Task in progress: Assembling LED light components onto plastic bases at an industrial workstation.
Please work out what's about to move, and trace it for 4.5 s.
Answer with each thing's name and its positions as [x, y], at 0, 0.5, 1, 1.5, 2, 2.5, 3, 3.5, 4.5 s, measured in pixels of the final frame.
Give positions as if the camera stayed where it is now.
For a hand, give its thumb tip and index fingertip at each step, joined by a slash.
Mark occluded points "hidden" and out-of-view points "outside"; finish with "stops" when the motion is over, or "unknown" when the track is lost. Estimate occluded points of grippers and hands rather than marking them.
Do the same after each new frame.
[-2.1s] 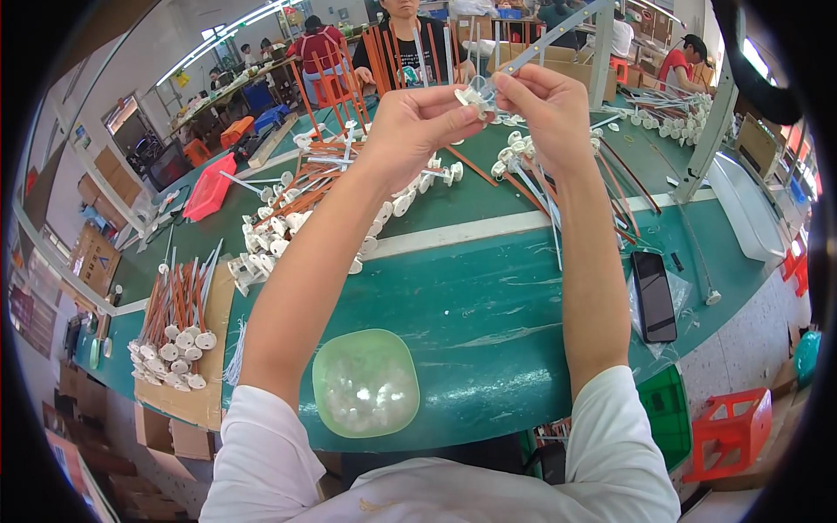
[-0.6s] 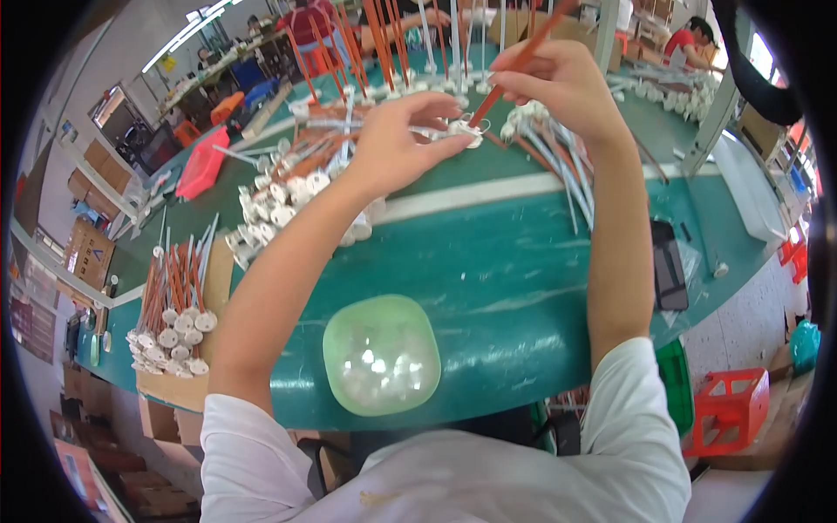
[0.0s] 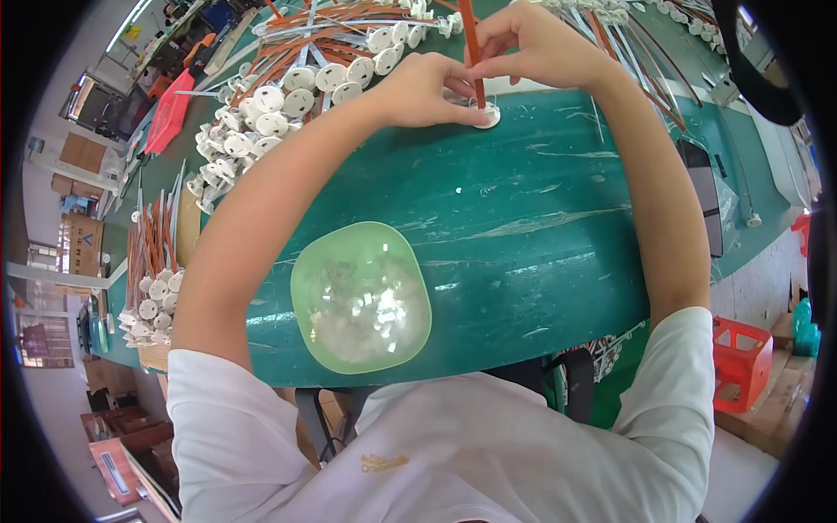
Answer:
LED strip with white round base: [473, 55] [479, 56] [489, 43] outside outside outside outside outside hidden
left hand: [482, 120]/[476, 94] [483, 127]/[476, 98] [488, 121]/[483, 94] [509, 64]/[485, 36] [301, 311]/[269, 264] [315, 380]/[295, 356] [316, 380]/[304, 351] [320, 373]/[300, 342] [389, 467]/[394, 462]
right hand: [486, 70]/[484, 63] [491, 84]/[488, 78] [495, 78]/[490, 74] [534, 4]/outside outside outside outside [604, 32]/[579, 13] [427, 47]/[426, 44]

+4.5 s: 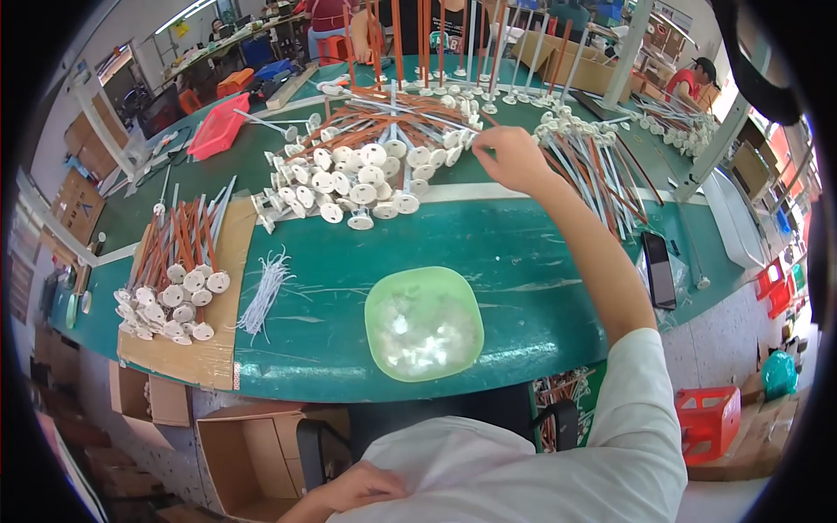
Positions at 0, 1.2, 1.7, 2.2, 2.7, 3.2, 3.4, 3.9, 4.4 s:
LED strip with white round base: hidden [553, 138] [527, 131] [542, 134] [625, 145] [637, 129] [701, 119] [572, 147] [546, 168]
green plastic bowl of clear parts: [424, 324] [424, 324] [424, 324] [433, 321] [482, 311] stops
left hand: [402, 497]/[407, 494] [426, 226]/[396, 229] [449, 232]/[436, 238] [440, 273]/[445, 267] [513, 184]/[519, 151] [519, 194]/[525, 158] [512, 202]/[514, 183] [513, 213]/[518, 195] [513, 217]/[522, 196]
right hand: [484, 153]/[482, 150] [509, 195]/[510, 190] [499, 206]/[501, 203] [510, 198]/[512, 196] [565, 159]/[562, 160] [591, 143]/[587, 149] [675, 115]/[673, 127] [562, 171]/[558, 175] [530, 198]/[526, 195]

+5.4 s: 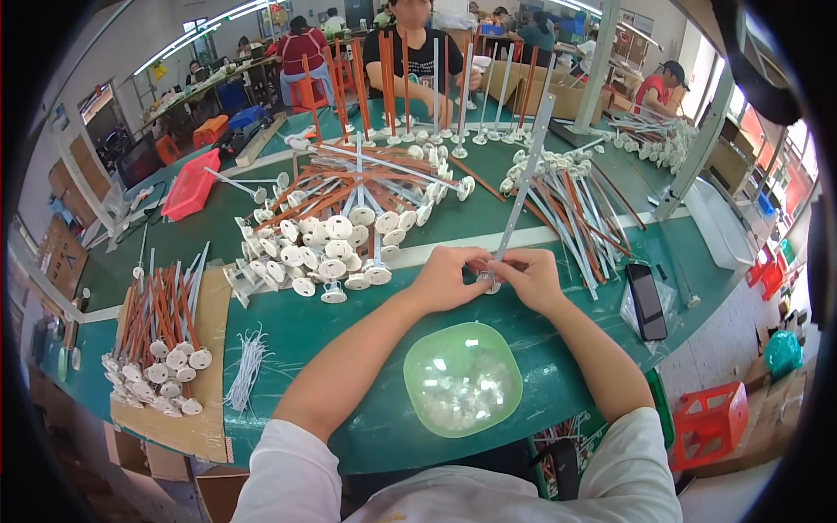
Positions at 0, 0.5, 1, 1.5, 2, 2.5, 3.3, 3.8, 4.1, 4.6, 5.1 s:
LED strip with white round base: [523, 190] [520, 190] [458, 190] [605, 195] [442, 92] [404, 90] [315, 66] [296, 98] [312, 126] [293, 117] [300, 121]
left hand: [493, 284]/[497, 261] [490, 288]/[497, 261] [465, 213]/[456, 189] [454, 186]/[446, 155] [476, 188]/[474, 169] [445, 162]/[459, 153] [414, 157]/[423, 135] [409, 157]/[416, 143] [407, 160]/[422, 156] [388, 153]/[408, 155] [390, 156]/[410, 159]
right hand: [497, 264]/[495, 261] [495, 273]/[496, 265] [505, 277]/[506, 266] [480, 387]/[474, 383] [476, 348]/[475, 346] [477, 246]/[469, 252] [473, 364]/[461, 362] [443, 290]/[440, 289] [446, 234]/[443, 227] [438, 239]/[433, 229] [440, 232]/[436, 224]

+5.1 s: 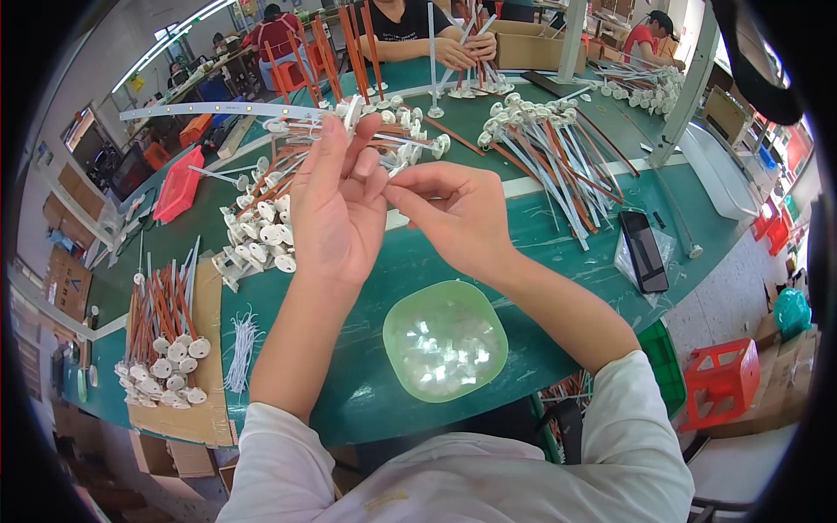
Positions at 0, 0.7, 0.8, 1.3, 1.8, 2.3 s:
LED strip with white round base: [238, 109] [243, 107] [211, 110] [339, 126] [327, 129] [311, 145]
left hand: [328, 123]/[351, 123] [299, 119]/[338, 103] [243, 114]/[281, 95] [313, 116]/[346, 124] [342, 117]/[388, 118] [384, 133]/[412, 135]
right hand: [396, 191]/[393, 184] [414, 187]/[411, 176] [435, 167]/[434, 156] [446, 152]/[444, 146] [440, 146]/[436, 133] [436, 163]/[422, 140]

